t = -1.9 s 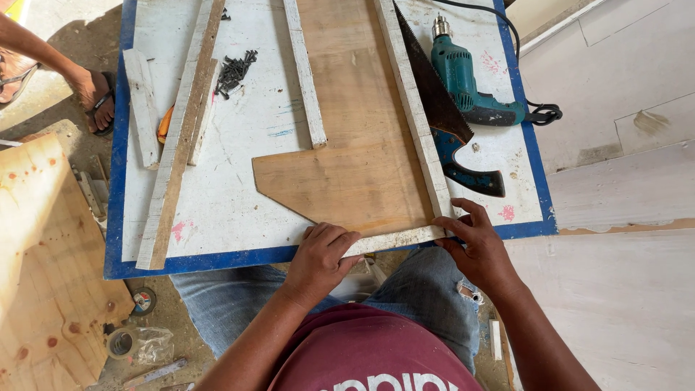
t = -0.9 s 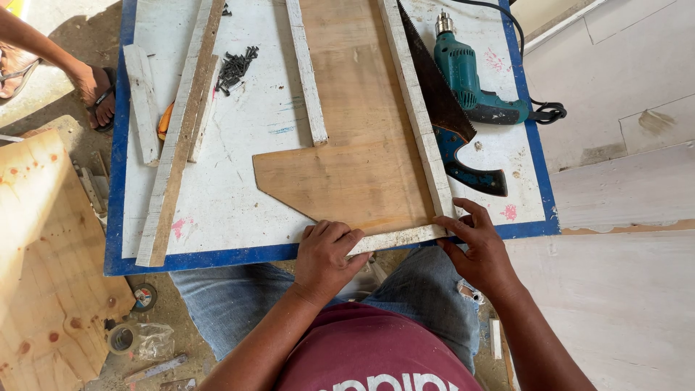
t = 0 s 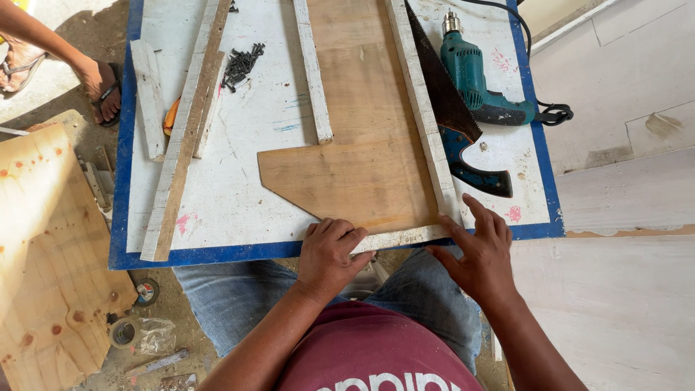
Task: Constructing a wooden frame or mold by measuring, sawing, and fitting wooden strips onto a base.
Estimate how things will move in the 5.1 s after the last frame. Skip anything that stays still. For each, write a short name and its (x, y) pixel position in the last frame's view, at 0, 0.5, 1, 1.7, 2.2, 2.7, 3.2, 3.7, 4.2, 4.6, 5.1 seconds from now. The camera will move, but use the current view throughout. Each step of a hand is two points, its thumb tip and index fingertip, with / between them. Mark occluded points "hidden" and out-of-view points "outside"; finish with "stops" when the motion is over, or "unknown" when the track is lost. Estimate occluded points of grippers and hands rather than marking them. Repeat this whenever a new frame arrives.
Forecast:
left hand: (374, 253)/(365, 234) (374, 251)/(367, 233) (317, 225)/(312, 209) (316, 216)/(312, 214) (317, 218)/(312, 217) (317, 219)/(312, 216) (319, 219)/(314, 217) (321, 221)/(315, 218) (318, 223)/(315, 219) (358, 249)/(344, 228) (370, 250)/(364, 233)
right hand: (431, 244)/(439, 215) (406, 255)/(391, 236) stops

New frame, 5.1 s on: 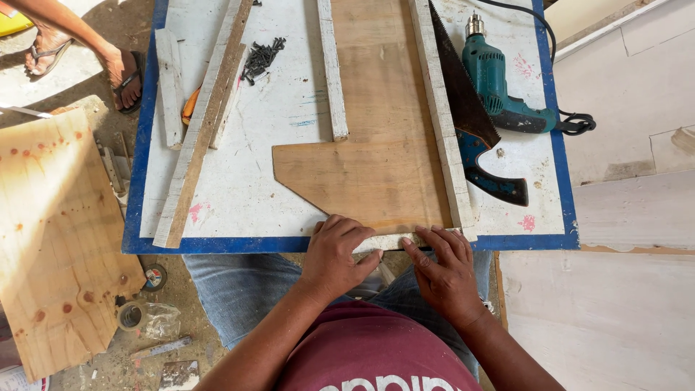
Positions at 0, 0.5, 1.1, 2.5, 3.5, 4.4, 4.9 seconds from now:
plywood panel framed with white strips: (384, 117) (385, 117) (386, 117) (373, 64) (373, 73) stops
left hand: (378, 250)/(374, 233) (379, 248)/(377, 235) (378, 250)/(376, 234) (360, 172)/(357, 154) (363, 180)/(361, 162) stops
right hand: (418, 255)/(405, 242) (417, 257)/(400, 239) (421, 252)/(406, 236) (405, 174)/(405, 151) (427, 172)/(413, 157) (437, 173)/(426, 159) (437, 174)/(426, 162)

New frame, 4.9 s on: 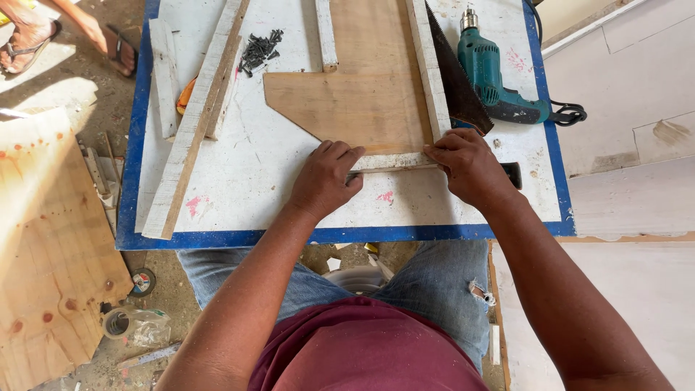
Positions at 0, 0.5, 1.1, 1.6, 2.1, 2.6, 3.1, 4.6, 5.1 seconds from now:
plywood panel framed with white strips: (371, 65) (373, 62) (372, 65) (375, 64) (370, 49) (369, 40) (369, 63) stops
hand saw with blue handle: (464, 102) (464, 102) (475, 95) (521, 147) (422, 130) (415, 110) (380, 168) (372, 179) (370, 177)
left hand: (360, 172)/(362, 151) (355, 171)/(370, 157) (354, 173)/(370, 159) (354, 174)/(368, 160) (353, 170)/(363, 163) (354, 162)/(362, 160) (350, 171)/(361, 163) (341, 170)/(352, 172) (341, 171)/(352, 173)
right hand: (436, 165)/(426, 153) (441, 162)/(428, 154) (511, 166)/(483, 126) (488, 236)/(514, 203) (426, 193)/(433, 174) (427, 170)/(428, 161) (379, 261)/(394, 226) (373, 267)/(387, 235) (372, 267)/(386, 233)

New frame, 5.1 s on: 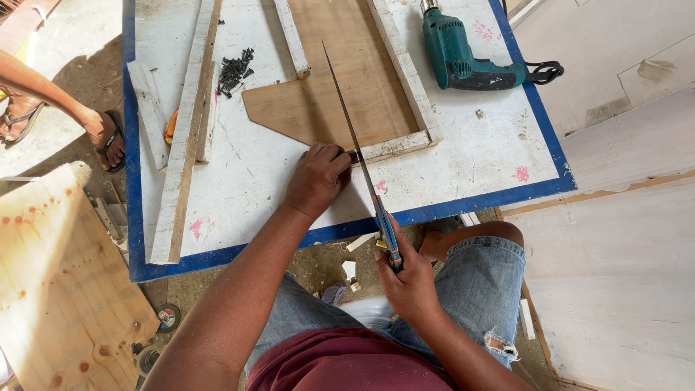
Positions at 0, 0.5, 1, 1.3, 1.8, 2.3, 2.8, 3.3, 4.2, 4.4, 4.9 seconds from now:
plywood panel framed with white strips: (345, 62) (345, 61) (344, 59) (342, 55) (343, 46) (340, 36) stops

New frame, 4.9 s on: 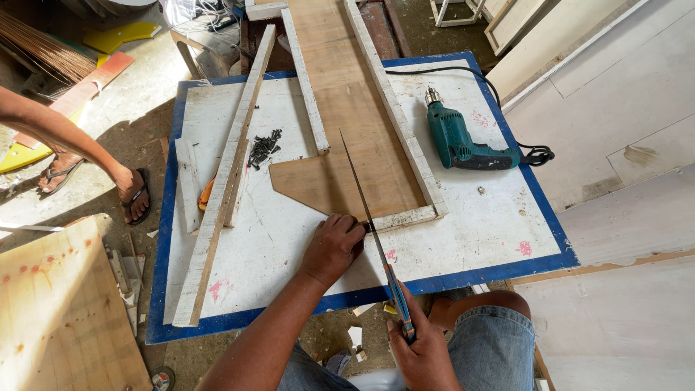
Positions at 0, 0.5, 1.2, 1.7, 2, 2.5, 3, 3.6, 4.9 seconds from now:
hand saw with blue handle: (378, 245) (378, 245) (378, 245) (378, 245) (378, 245) (379, 246) (379, 247) (378, 245) (384, 263)
right hand: (391, 323)/(399, 280) (390, 323)/(400, 282) (390, 323)/(398, 282) (390, 323)/(399, 282) (390, 323)/(398, 282) (389, 324)/(399, 282) (390, 323)/(398, 283) (390, 322)/(397, 283) (399, 342)/(408, 301)

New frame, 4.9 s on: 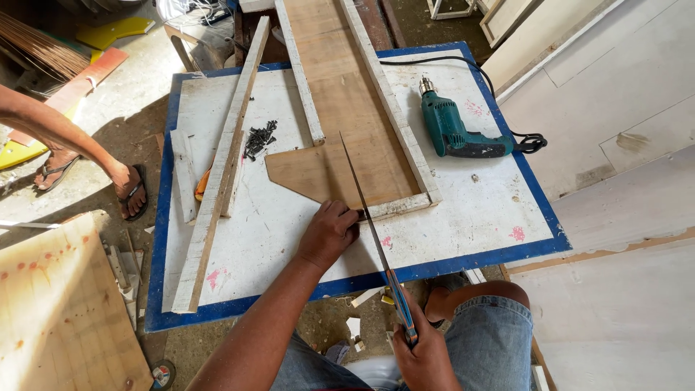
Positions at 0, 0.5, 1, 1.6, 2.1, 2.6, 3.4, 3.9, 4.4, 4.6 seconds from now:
hand saw with blue handle: (379, 249) (386, 273) (422, 258) (403, 276) (394, 274) (389, 264) (391, 269) (384, 247) (370, 213) (393, 270)
right hand: (395, 325)/(403, 285) (404, 351)/(408, 309) (430, 347)/(444, 307) (432, 353)/(430, 310) (420, 347)/(419, 310) (419, 341)/(416, 311) (422, 339)/(414, 308) (410, 310)/(402, 277) (393, 276)/(394, 250) (424, 348)/(416, 313)

